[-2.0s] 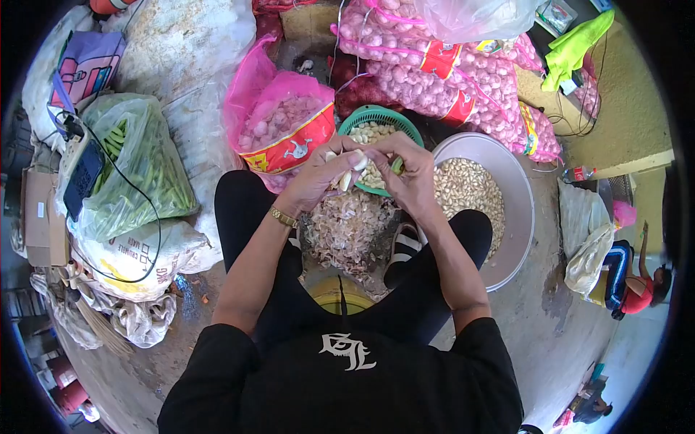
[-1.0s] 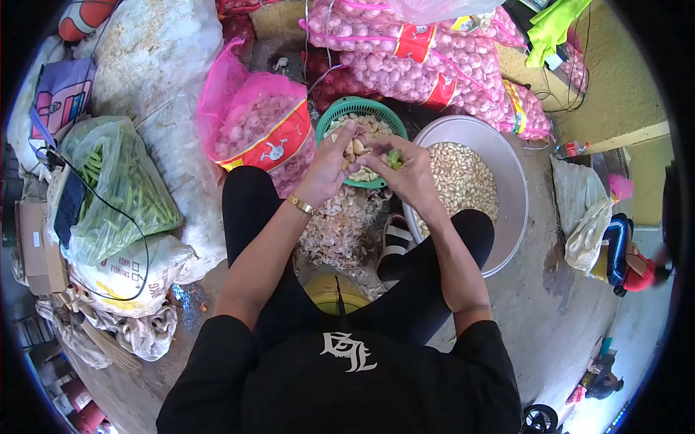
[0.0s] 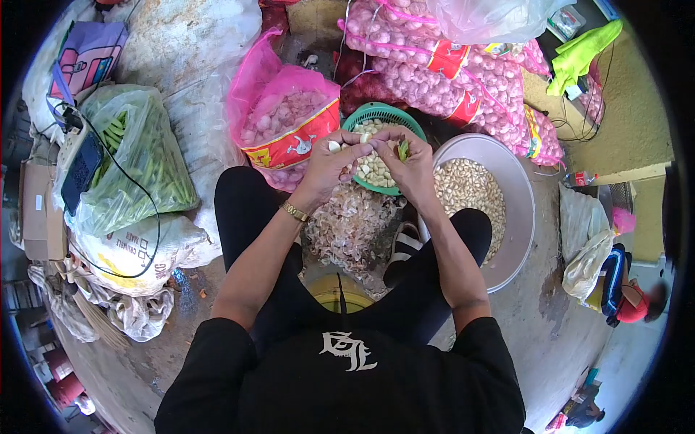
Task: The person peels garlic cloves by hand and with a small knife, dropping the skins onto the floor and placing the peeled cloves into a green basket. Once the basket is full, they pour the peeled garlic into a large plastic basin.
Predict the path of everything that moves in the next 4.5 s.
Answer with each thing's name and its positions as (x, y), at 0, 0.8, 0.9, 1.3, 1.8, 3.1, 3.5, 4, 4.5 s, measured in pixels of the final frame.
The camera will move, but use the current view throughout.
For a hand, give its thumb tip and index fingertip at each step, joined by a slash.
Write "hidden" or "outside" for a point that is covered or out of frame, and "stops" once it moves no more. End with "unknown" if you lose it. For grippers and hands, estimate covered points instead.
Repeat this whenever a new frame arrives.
small knife with yellow-green handle: (403, 151) (392, 175) (400, 164) (396, 157) (391, 191) (399, 158) (408, 197) (396, 150) (386, 160)
left hand: (366, 147)/(364, 144) (348, 129)/(362, 128) (352, 136)/(364, 135) (354, 139)/(363, 137) (357, 139)/(358, 132) (356, 134)/(368, 138) (352, 133)/(360, 134) (358, 139)/(363, 148) (358, 133)/(359, 149)
right hand: (377, 143)/(379, 139) (366, 189)/(365, 176) (363, 165)/(368, 151) (368, 145)/(376, 134) (385, 133)/(366, 135) (381, 153)/(382, 141) (381, 142)/(382, 146) (373, 148)/(384, 132) (362, 161)/(375, 149)

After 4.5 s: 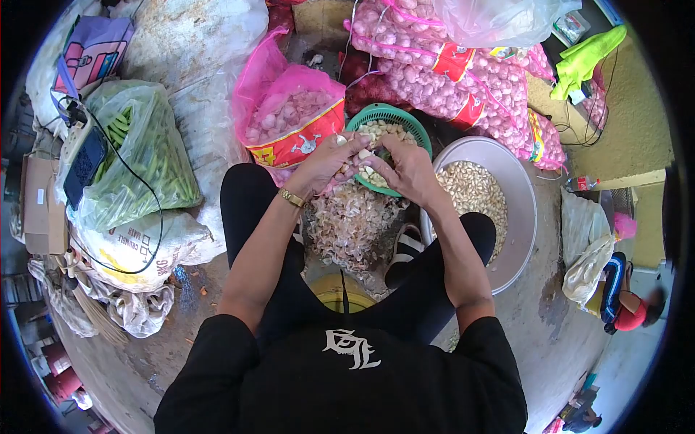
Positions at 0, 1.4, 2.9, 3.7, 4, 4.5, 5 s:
small knife with yellow-green handle: (391, 161) (409, 165) (403, 154) (400, 162) (411, 168) (430, 178) (410, 154)
left hand: (364, 133)/(364, 150) (358, 126)/(368, 130) (372, 152)/(373, 164) (374, 160)/(376, 169) (377, 155)/(378, 166) (354, 116)/(377, 130) (368, 137)/(375, 143)
right hand: (368, 161)/(381, 150) (371, 158)/(386, 149) (382, 159)/(393, 144) (382, 169)/(390, 161) (382, 166)/(392, 161) (379, 187)/(396, 176) (383, 151)/(393, 137)

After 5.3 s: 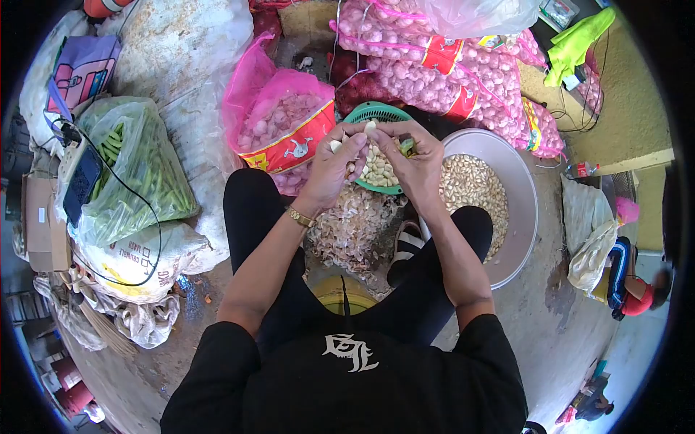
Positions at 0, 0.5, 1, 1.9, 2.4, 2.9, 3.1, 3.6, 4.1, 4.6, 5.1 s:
small knife with yellow-green handle: (406, 146) (402, 141) (394, 142) (409, 150) (408, 150) (399, 149) (401, 151) (408, 144) (386, 152) (382, 156) (385, 144)
handful of garlic cloves: (342, 155) (343, 151) (342, 151) (343, 148) (341, 146) (343, 149) (337, 144) (314, 145) (326, 154) stops
left hand: (360, 134)/(369, 130) (358, 130)/(363, 121) (358, 130)/(361, 119) (365, 137)/(371, 133) (363, 136)/(369, 129) (356, 135)/(360, 133) (353, 134)/(355, 136) (332, 136)/(337, 137) (341, 131)/(358, 131) (339, 126)/(354, 133) (344, 125)/(357, 130)
right hand: (375, 137)/(380, 130) (372, 129)/(375, 127) (369, 129)/(371, 130) (377, 136)/(374, 132) (374, 135)/(371, 130) (369, 138)/(372, 137) (368, 138)/(371, 138) (376, 131)/(375, 126) (360, 148)/(359, 134) (361, 152)/(355, 132) (362, 142)/(364, 137)

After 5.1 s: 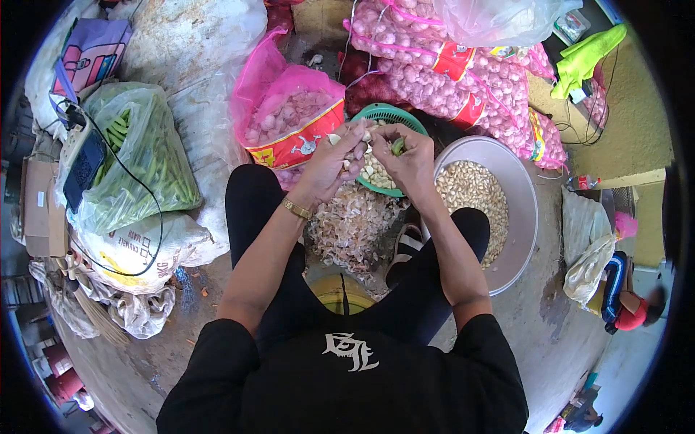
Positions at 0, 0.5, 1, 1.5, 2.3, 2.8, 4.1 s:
left hand: (359, 125)/(371, 131) (361, 131)/(373, 142) (359, 131)/(365, 149) (364, 139)/(365, 141) (364, 136)/(370, 142) (352, 125)/(366, 132) (366, 135)/(372, 120)

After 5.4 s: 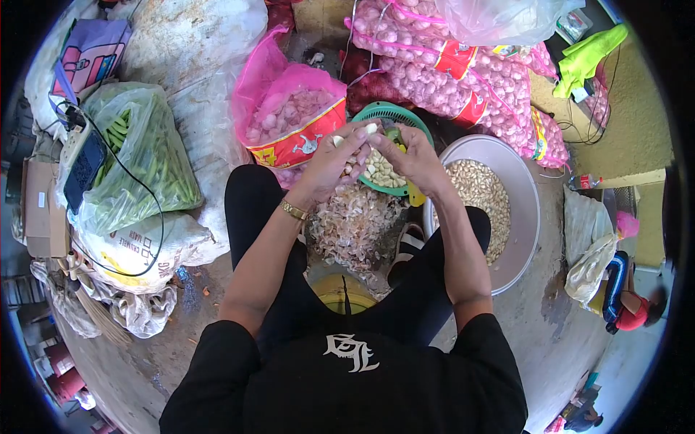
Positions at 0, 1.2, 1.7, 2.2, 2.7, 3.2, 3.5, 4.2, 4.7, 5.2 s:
small knife with yellow-green handle: (407, 168) (424, 179) (428, 178) (399, 211) (402, 205) (405, 199) (405, 194) hidden hidden hidden
handful of garlic cloves: (345, 152) (369, 150) (370, 148) (381, 203) (387, 202) stops
left hand: (362, 130)/(376, 125) (384, 133)/(391, 141) (386, 138)/(387, 146) (384, 192)/(387, 196) (385, 189)/(390, 196) (390, 190)/(393, 197) stops
right hand: (373, 140)/(372, 138) (419, 140)/(402, 144) (422, 145)/(420, 147) (398, 204)/(398, 210) (398, 203)/(399, 204) (399, 192)/(402, 196) (399, 188)/(403, 192) (404, 196)/(404, 200) (401, 197)/(404, 200) (398, 200)/(403, 202)

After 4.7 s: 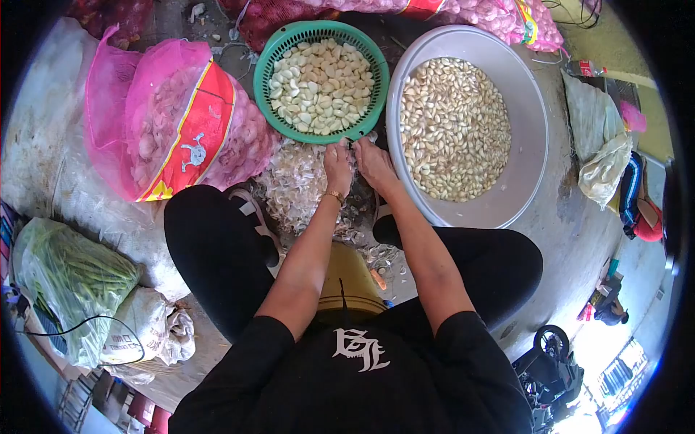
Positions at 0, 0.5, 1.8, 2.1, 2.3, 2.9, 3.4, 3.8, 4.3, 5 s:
small knife with yellow-green handle: hidden hidden (351, 187) (348, 257) (331, 344) (320, 345) (305, 325) (311, 296) (325, 275) (302, 283)
handful of garlic cloves: (343, 154) (344, 153) (310, 182) (277, 254) (254, 336) (236, 326) (235, 325) (240, 290) (226, 279) (218, 282)
left hand: (341, 138)/(348, 144) (342, 139)/(345, 144) (322, 170)/(328, 177) (281, 234)/(304, 233) (242, 328)/(279, 316) (218, 311)/(253, 304) (224, 313)/(255, 299) (242, 276)/(266, 261) (219, 261)/(250, 248) (202, 256)/(231, 241)
right hand: (356, 145)/(362, 146) (353, 148)/(362, 147) (335, 184)/(343, 171) (311, 257)/(314, 226) (291, 354)/(283, 314) (270, 340)/(266, 305) (255, 321)/(253, 306) (265, 289)/(270, 285) (275, 262)/(282, 267) (241, 289)/(252, 266)

